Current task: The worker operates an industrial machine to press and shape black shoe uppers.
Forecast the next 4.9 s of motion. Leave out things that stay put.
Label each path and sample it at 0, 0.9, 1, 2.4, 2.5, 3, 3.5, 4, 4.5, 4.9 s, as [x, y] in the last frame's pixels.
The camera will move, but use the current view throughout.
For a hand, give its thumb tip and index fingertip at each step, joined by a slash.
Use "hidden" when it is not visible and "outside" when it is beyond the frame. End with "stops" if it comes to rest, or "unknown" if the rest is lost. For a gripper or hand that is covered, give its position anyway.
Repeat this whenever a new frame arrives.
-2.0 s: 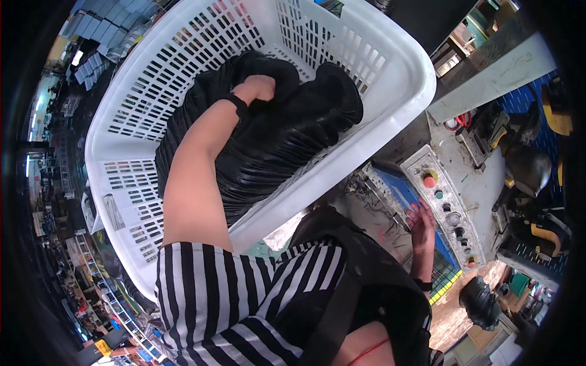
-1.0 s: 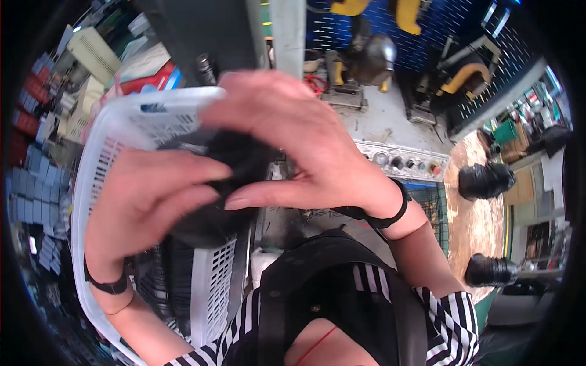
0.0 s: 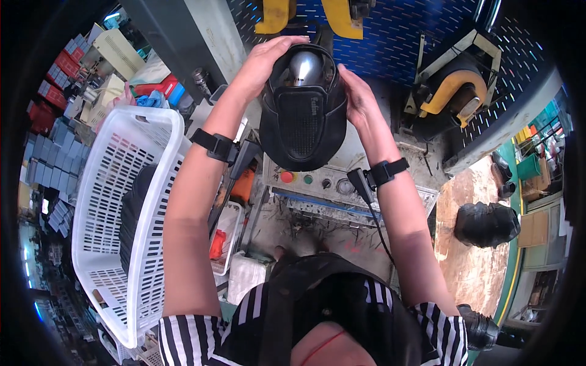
black leather shoe upper: [304, 114] [326, 85] [328, 86] [313, 91] stops
black leather shoe upper: [438, 121] [438, 121] [438, 121] [464, 118] [467, 122] [450, 263] [489, 289] [495, 348] [488, 331] hidden
left hand: [289, 38]/[307, 40] [274, 89]/[285, 78] [274, 101]/[284, 91] [434, 129]/[437, 114] [436, 128]/[439, 114] [436, 253]/[452, 252] [431, 316]/[444, 315] [491, 343]/[496, 346] [448, 321]/[456, 320] [207, 217]/[216, 196]
right hand: [344, 68]/[334, 69] [346, 114]/[337, 126] [345, 114]/[337, 124] [357, 170]/[347, 170] [368, 176]/[359, 174] [469, 231]/[443, 226] [469, 306]/[473, 298] [481, 363]/[486, 355] [489, 330]/[498, 331] [486, 298]/[493, 293]

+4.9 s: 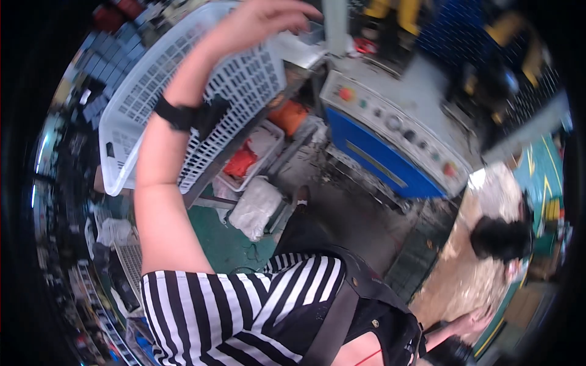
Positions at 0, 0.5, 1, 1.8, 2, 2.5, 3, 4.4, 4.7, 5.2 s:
black leather shoe upper: hidden [216, 60] [209, 19] [474, 115] [496, 105] [486, 117] [485, 116] [478, 115] [480, 124] [496, 105]
left hand: [301, 27]/[314, 21] [215, 73]/[219, 64] [217, 35]/[222, 30] [465, 91]/[470, 92] [507, 64]/[507, 66] [502, 71]/[511, 73] [497, 75]/[515, 85] [412, 104]/[419, 103] [402, 117]/[409, 117] [359, 20]/[356, 8]
right hand: [485, 309]/[492, 308] [409, 134]/[409, 130] [327, 54]/[323, 49] [492, 138]/[491, 137] [531, 104]/[526, 104] [507, 136]/[495, 127] [480, 143]/[469, 137] [477, 123]/[482, 121] [479, 119]/[478, 120] [482, 118]/[474, 123]

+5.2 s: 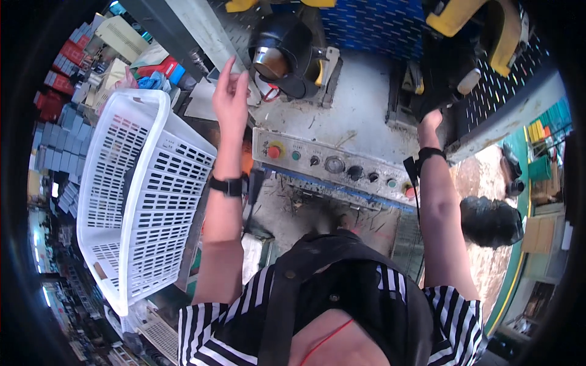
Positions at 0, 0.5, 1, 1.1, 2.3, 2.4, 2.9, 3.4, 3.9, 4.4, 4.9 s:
black leather shoe upper: [287, 53] [295, 154] [452, 198] [476, 210] hidden hidden hidden hidden hidden hidden hidden
black leather shoe upper: [444, 78] [431, 90] stops
black leather shoe upper: hidden hidden hidden hidden hidden hidden [150, 164] [148, 166] [150, 165] [127, 147] [109, 172]
left hand: [242, 79]/[234, 63] [286, 185]/[301, 173] [383, 251]/[402, 246] [411, 250]/[430, 250] [111, 153]/[114, 142] [106, 158]/[108, 152] [158, 184]/[157, 181] [145, 183]/[147, 183] [148, 172]/[149, 171] [117, 136]/[119, 133] [127, 151]/[140, 144]
right hand: [432, 100]/[424, 106] [383, 145]/[353, 148] [451, 229]/[447, 215] [472, 238]/[471, 222] [488, 216]/[497, 214] [444, 206]/[457, 200] [394, 181]/[396, 174] [351, 181]/[353, 177] [323, 180]/[327, 175] [261, 155]/[265, 148] [184, 169]/[178, 142]

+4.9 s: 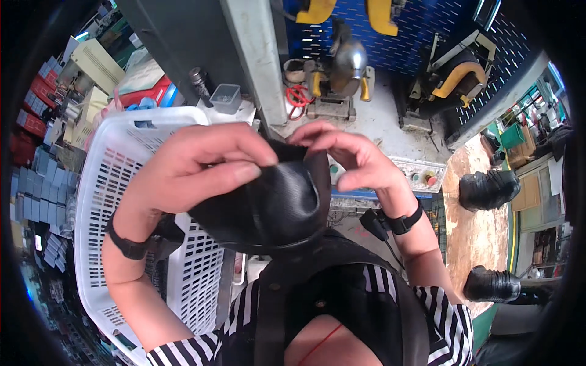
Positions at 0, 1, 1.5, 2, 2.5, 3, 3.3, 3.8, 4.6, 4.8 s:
black leather shoe upper: [441, 101] [441, 101] [441, 101] [441, 101] [441, 101] [441, 101] [441, 101] [485, 159] [499, 231] [512, 242]
black leather shoe upper: [270, 201] [355, 102] [342, 90] [355, 78] [348, 66] [334, 70] [339, 82] stops
left hand: [251, 169]/[262, 159] [326, 44]/[344, 32] [331, 53]/[359, 48] [300, 84]/[311, 72] [311, 128]/[323, 117] [334, 134]/[344, 124] [426, 113]/[431, 105] [460, 149]/[474, 140] [461, 269]/[474, 262] [478, 267]/[484, 266]
right hand: [336, 186]/[309, 155] [370, 64]/[363, 67] [357, 111]/[340, 110] [357, 98]/[352, 104] [356, 94]/[350, 102] [344, 89]/[339, 94] [362, 117]/[351, 119] [461, 180]/[453, 177] [485, 251]/[489, 245] [495, 260]/[497, 259]

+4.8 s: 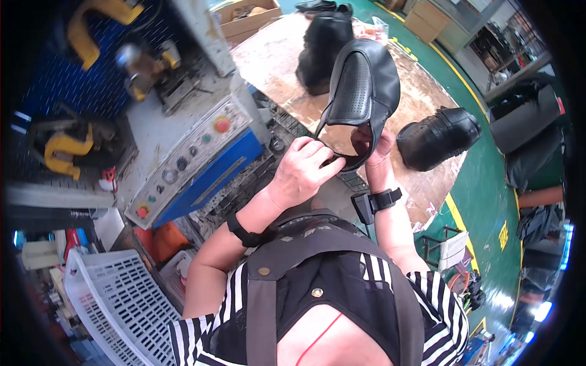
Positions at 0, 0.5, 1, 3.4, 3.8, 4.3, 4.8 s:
black leather shoe upper: [362, 91] [359, 21] [332, 29] stops
black leather shoe upper: hidden hidden hidden [140, 72] [157, 91] [167, 87] [180, 53]
left hand: [328, 169]/[339, 160] [336, 65]/[346, 56] [320, 32]/[322, 15] [107, 52]/[111, 52] [123, 51]/[125, 39] [124, 58]/[128, 43] [132, 67]/[133, 51]
right hand: [376, 127]/[380, 123] [389, 48]/[384, 28] [346, 48]/[353, 29] [147, 23]/[149, 29] [167, 47]/[162, 56] [201, 90]/[193, 95] [204, 66]/[202, 76]

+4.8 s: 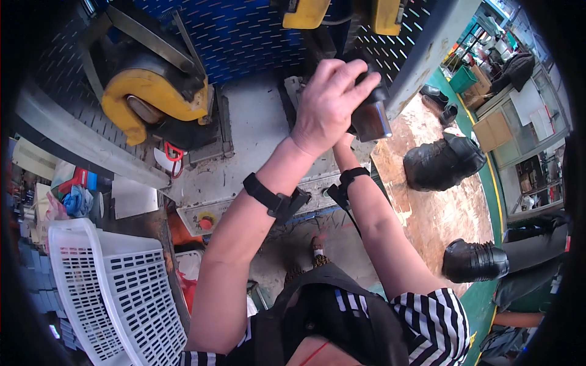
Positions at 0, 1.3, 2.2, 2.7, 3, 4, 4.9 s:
black leather shoe upper: [181, 128] [159, 136] [359, 242] [519, 278] [512, 276] hidden hidden
black leather shoe upper: [364, 96] [344, 56] hidden hidden hidden hidden hidden
left hand: [350, 88]/[376, 78] [128, 159]/[120, 144] [336, 294]/[347, 280] [474, 281]/[487, 279] [500, 260]/[510, 259] [84, 299]/[81, 292] [63, 297]/[64, 291]
right hand: [353, 111]/[340, 116] [340, 87]/[333, 92] [372, 222]/[354, 210] [503, 275]/[505, 264] [503, 281]/[508, 278] [445, 200]/[448, 190] [128, 267]/[116, 239]

